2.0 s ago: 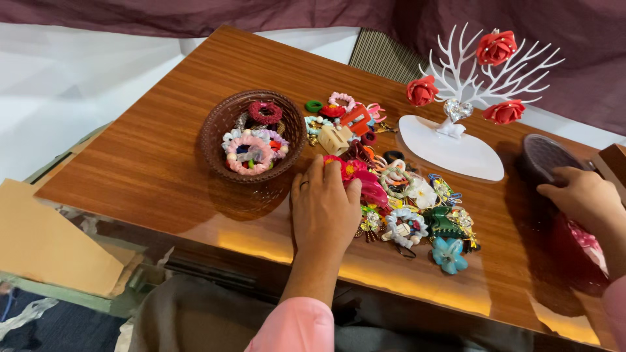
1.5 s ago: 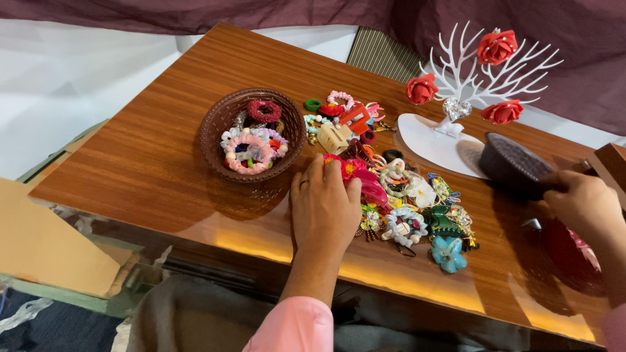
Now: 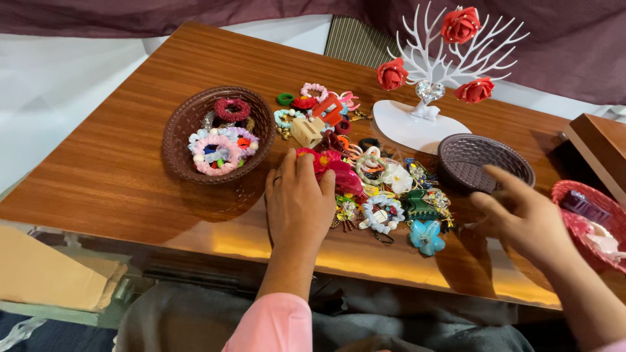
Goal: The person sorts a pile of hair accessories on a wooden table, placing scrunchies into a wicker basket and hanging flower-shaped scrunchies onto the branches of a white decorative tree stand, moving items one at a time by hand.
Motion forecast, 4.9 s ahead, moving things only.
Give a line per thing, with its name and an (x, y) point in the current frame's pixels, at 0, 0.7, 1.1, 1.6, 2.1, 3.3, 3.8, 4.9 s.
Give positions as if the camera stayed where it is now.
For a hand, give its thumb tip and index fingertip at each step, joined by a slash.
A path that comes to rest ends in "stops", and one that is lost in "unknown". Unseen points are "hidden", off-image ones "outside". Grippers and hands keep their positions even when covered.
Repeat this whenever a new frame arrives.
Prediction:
empty dark brown wicker basket: (484, 164) (500, 147) (505, 151) (505, 151) (505, 151) (506, 165) (507, 175) (507, 175)
white tree stand with red roses: (429, 90) (429, 90) (424, 82) (423, 72) (423, 77) (424, 89) stops
white flower hair clip: (396, 178) (396, 178) (396, 178) (396, 178) (396, 178) (396, 178) (396, 178) (428, 171)
right hand: (477, 199)/(484, 177) (473, 175)/(481, 157) (421, 154)/(419, 138) (394, 129)/(392, 117) (398, 137)/(396, 126) (498, 196)/(509, 185) (458, 202)/(458, 189) (432, 179)/(438, 177)

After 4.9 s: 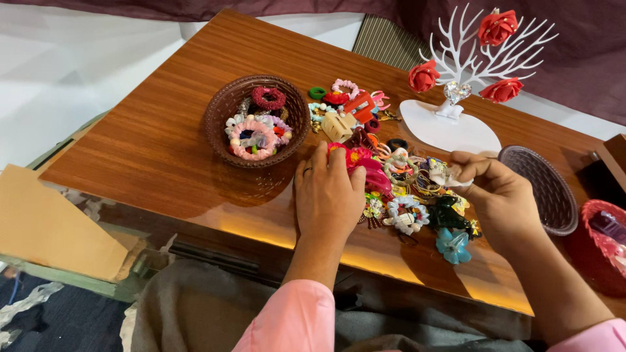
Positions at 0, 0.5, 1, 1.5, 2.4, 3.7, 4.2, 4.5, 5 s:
white flower hair clip: (454, 175) (460, 169) (443, 191) (452, 203) (466, 184) (497, 163) (505, 151) (528, 124) (533, 120)
left hand: (362, 170)/(340, 152) (445, 176)/(425, 151) (443, 188)/(430, 189) (450, 195)/(435, 191) (464, 175)/(467, 172) (455, 156)/(454, 148) (450, 163)/(427, 150) (432, 154)/(418, 147) (428, 158)/(417, 144)
right hand: (455, 184)/(462, 182) (459, 184)/(446, 171) (473, 184)/(450, 195) (468, 209)/(450, 209) (496, 199)/(484, 187) (506, 170)/(494, 169) (505, 162)/(496, 158) (527, 133)/(517, 133) (527, 121)/(518, 121)

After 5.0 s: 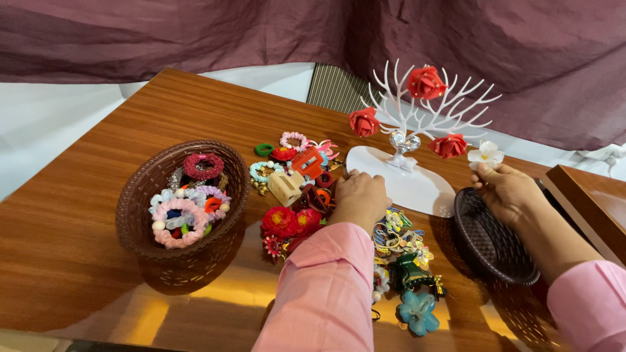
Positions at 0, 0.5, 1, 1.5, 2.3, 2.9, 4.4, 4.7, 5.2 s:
white flower hair clip: (485, 156) (475, 151) (477, 143) (477, 136) (481, 143) stops
purple jeweled flower clip: (391, 233) (391, 233) (391, 233) (391, 233) (391, 233) (391, 233) (391, 233) (389, 234) (442, 237)
left hand: (389, 203)/(377, 188) (380, 189)/(381, 192) (379, 188)/(382, 192) (380, 188)/(383, 190) (394, 195)/(395, 197) (411, 219)/(403, 216) (341, 233)/(333, 215) (343, 229)/(332, 213) (343, 229)/(334, 216)
right hand: (480, 157)/(472, 157) (468, 152)/(461, 153) (470, 143)/(463, 144) (470, 139)/(463, 138) (485, 158)/(480, 159) (476, 185)/(467, 187) (417, 224)/(418, 212) (402, 218)/(401, 218) (457, 217)/(437, 206)

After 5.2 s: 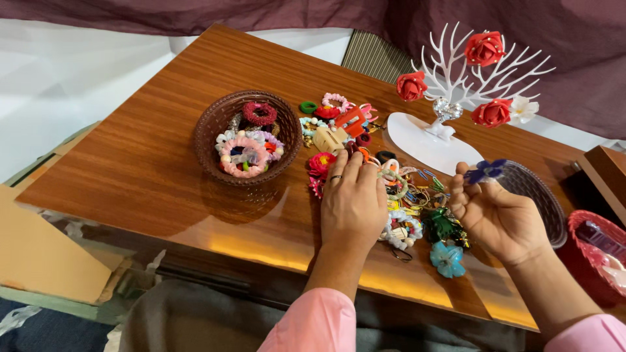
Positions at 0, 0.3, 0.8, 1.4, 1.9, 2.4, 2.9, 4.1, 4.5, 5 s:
purple jeweled flower clip: (484, 172) (474, 177) (452, 186) (410, 202) (410, 202) (410, 202) (410, 202) (410, 202) hidden hidden
yellow jeweled flower clip: hidden hidden hidden (450, 213) (453, 206) (469, 212) (456, 195) (441, 209) hidden hidden
pale blue scrunchie: (402, 229) (402, 229) (402, 229) (402, 229) (402, 229) (402, 229) (402, 229) (403, 207) (396, 190) (370, 175)
left hand: (380, 177)/(372, 165) (380, 178)/(370, 165) (364, 181)/(370, 169) (363, 183)/(368, 170) (375, 180)/(371, 167) (376, 188)/(375, 172) (380, 210)/(385, 186) (390, 203)/(395, 192) (384, 190)/(385, 173) (362, 174)/(347, 157)
right hand: (489, 178)/(470, 168) (482, 175)/(463, 175) (469, 177)/(468, 179) (458, 222)/(455, 211) (472, 215)/(477, 215) (477, 224)/(493, 228) (472, 195)/(469, 199) (461, 220)/(465, 212) (405, 212)/(412, 194) (392, 168)/(387, 168)

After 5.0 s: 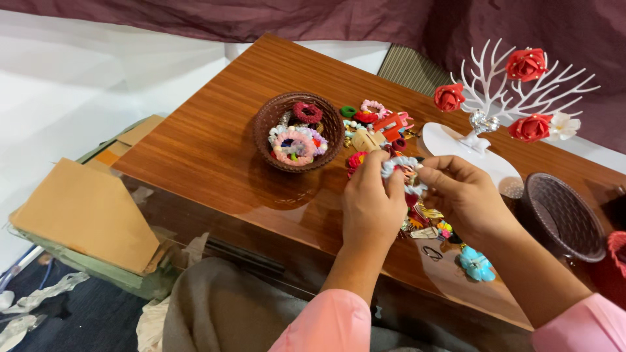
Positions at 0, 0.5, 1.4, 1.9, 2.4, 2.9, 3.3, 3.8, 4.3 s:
pale blue scrunchie: (404, 175) (349, 133) (325, 136) (323, 135) stops
mint green beaded scrunchie: (353, 128) (353, 128) (353, 128) (353, 128) (353, 128) (353, 128) (358, 128) (381, 116) (394, 139)
left hand: (399, 170)/(387, 154) (329, 123)/(326, 119) (312, 123)/(307, 121) (325, 117)/(320, 112) (376, 164)/(376, 154) (367, 172)/(365, 166) (365, 171)/(363, 167) (369, 163)/(363, 161) (394, 141)/(386, 148)
right hand: (428, 169)/(422, 169) (362, 141)/(360, 136) (338, 135)/(335, 130) (354, 147)/(350, 146) (394, 156)/(389, 151) (363, 139)/(364, 127) (360, 147)/(353, 126) (400, 106)/(393, 104) (414, 131)/(398, 129)

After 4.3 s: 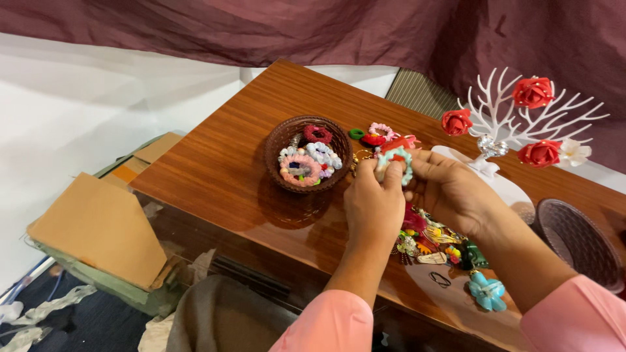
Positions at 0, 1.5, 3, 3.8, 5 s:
mint green beaded scrunchie: (394, 166) (430, 206) (318, 137) (309, 144) (321, 151)
left hand: (396, 167)/(389, 173) (435, 205)/(421, 199) (290, 126)/(285, 119) (288, 136)/(286, 137) (299, 161)/(295, 148)
right hand: (417, 157)/(401, 155) (452, 215)/(436, 209) (331, 132)/(331, 133) (319, 141)/(314, 135) (339, 163)/(332, 158)

